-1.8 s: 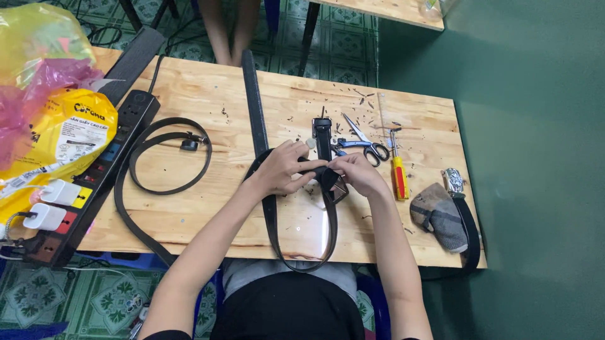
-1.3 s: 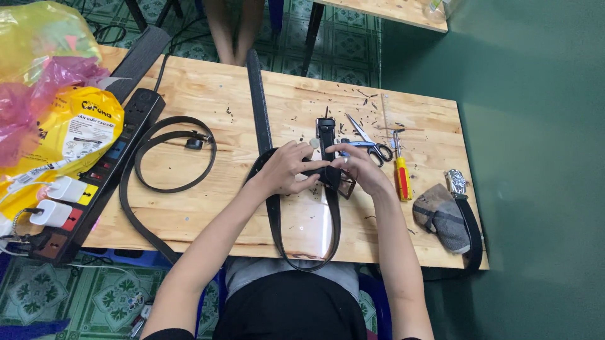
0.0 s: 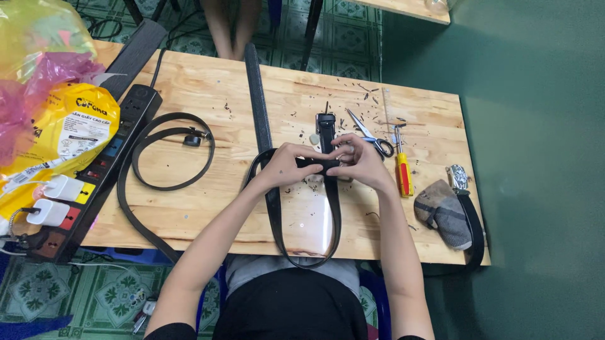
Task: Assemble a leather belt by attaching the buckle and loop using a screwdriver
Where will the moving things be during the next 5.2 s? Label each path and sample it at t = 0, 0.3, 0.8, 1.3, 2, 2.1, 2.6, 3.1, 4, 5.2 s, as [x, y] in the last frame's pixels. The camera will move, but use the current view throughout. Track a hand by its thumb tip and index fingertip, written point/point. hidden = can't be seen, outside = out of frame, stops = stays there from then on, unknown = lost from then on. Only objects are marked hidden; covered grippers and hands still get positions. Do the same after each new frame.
black leather belt with punched holes and square buckle: [310, 163] [306, 157] [312, 163] [305, 147] [293, 196] [293, 194] [289, 199] [288, 199] [288, 202] [283, 209]
left hand: [320, 168]/[331, 157] [317, 161]/[325, 145] [316, 169]/[327, 141] [318, 149]/[325, 120] [325, 151]/[324, 154] [322, 150]/[329, 154] [318, 147]/[321, 156] [318, 150]/[316, 161] [317, 155]/[319, 159] [318, 159]/[309, 155]
right hand: [327, 177]/[332, 144] [337, 162]/[344, 135] [334, 146]/[345, 131] [326, 147]/[331, 133] [327, 152]/[330, 139] [330, 151]/[333, 139] [329, 152]/[332, 144] [327, 158]/[331, 144] [326, 158]/[331, 146] [323, 161]/[326, 148]

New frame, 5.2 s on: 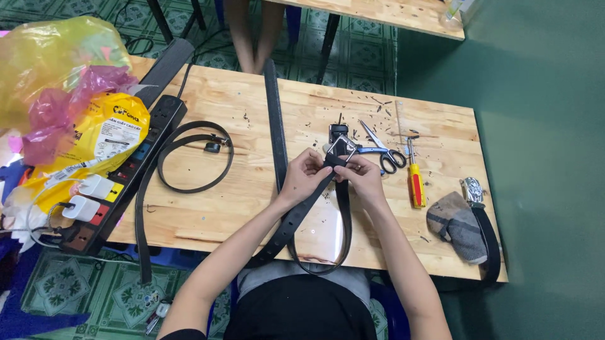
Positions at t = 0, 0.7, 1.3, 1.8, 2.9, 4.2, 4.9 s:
left hand: [330, 167]/[321, 164] [335, 175]/[333, 168] [332, 173]/[330, 150] [331, 172]/[329, 151] [328, 171]/[322, 150] [323, 167]/[323, 160] [308, 158]/[312, 151]
right hand: [335, 170]/[339, 157] [334, 168]/[356, 160] [334, 166]/[353, 162] [334, 165]/[339, 156] [332, 163]/[341, 146] [352, 157]/[361, 150] [408, 164]/[406, 161]

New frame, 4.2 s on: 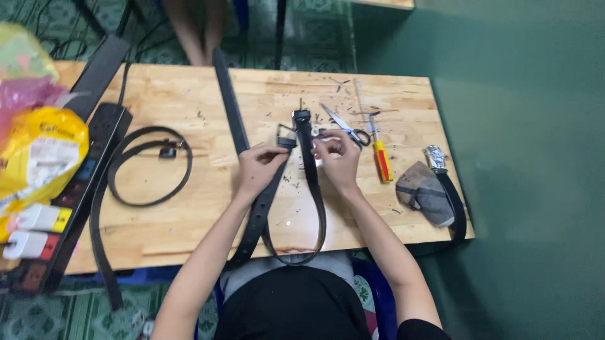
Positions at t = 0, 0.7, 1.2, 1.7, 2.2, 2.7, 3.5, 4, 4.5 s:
yellow and red screwdriver: [381, 156] [381, 156] [381, 156] [381, 156] [381, 156] [381, 156] [390, 167] [388, 169] [385, 169]
left hand: [286, 155]/[286, 148] [271, 148]/[273, 140] [272, 147]/[274, 139] [270, 148]/[273, 140] [270, 148]/[273, 141] [271, 150]/[273, 142] [270, 150]/[273, 143] [273, 152]/[269, 139] [271, 152]/[265, 140]
right hand: [314, 141]/[322, 133] [371, 140]/[370, 137] [367, 139]/[367, 136] [384, 103]/[384, 95] [371, 110]/[371, 109] [376, 107]/[373, 106] [414, 148]/[419, 151] [412, 147]/[419, 148] [409, 149]/[417, 146]

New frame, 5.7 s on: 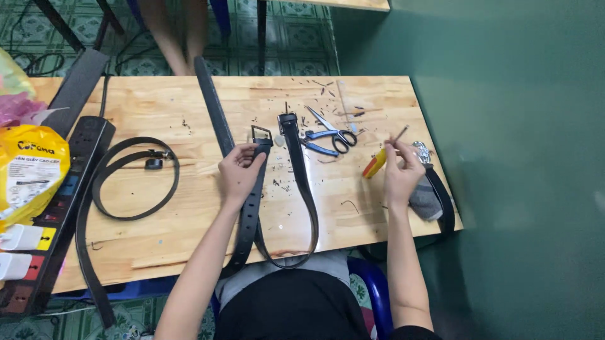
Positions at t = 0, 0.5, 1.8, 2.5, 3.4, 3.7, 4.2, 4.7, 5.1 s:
black leather belt with punched holes and square buckle: [250, 210] [250, 214] [254, 225] [254, 226] [244, 223] stops
yellow and red screwdriver: [380, 159] [358, 156] [324, 172] [323, 173] [302, 166] [305, 158] stops
left hand: [264, 156]/[257, 145] [273, 158]/[268, 146] [276, 165]/[282, 155] [277, 166]/[283, 159] [257, 160]/[263, 152] [256, 161]/[261, 153] [257, 163]/[260, 154] stops
right hand: [385, 144]/[390, 138] [352, 160]/[356, 148] [322, 177]/[315, 175] [320, 177]/[314, 175] [309, 179]/[302, 157] [309, 163]/[313, 146] [322, 157]/[329, 138] [328, 147]/[330, 134] [323, 151]/[328, 140]

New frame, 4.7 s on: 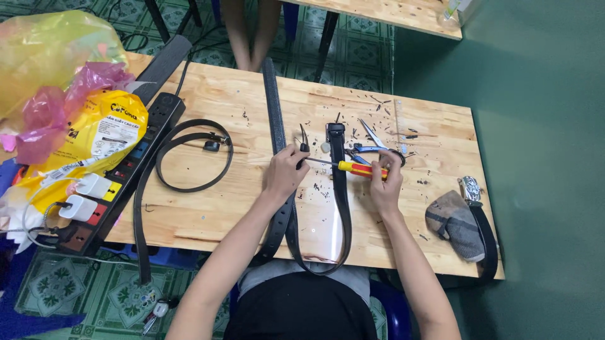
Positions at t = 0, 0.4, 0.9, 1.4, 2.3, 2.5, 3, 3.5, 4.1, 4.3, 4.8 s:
right hand: [376, 161]/[382, 149] [371, 164]/[378, 154] [367, 166]/[383, 154] [375, 162]/[391, 149] [372, 166]/[381, 162] [373, 166]/[380, 170] [379, 168]/[381, 178] [380, 169]/[380, 155] [378, 163]/[369, 160] [370, 173]/[373, 159] [370, 171]/[373, 163]

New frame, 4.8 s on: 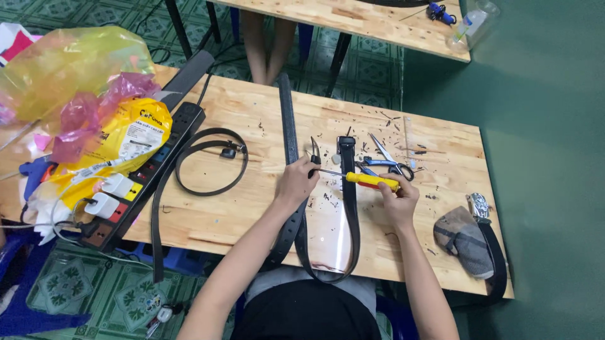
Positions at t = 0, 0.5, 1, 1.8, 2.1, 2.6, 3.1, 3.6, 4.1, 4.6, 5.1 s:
right hand: [379, 183]/[382, 175] [379, 181]/[381, 176] [382, 179]/[380, 176] [387, 176]/[382, 170] [391, 181]/[392, 168] [387, 177]/[390, 167] [385, 179]/[390, 164] [387, 179]/[392, 164] [382, 177]/[382, 168] [376, 183]/[384, 165] [381, 182]/[393, 160]

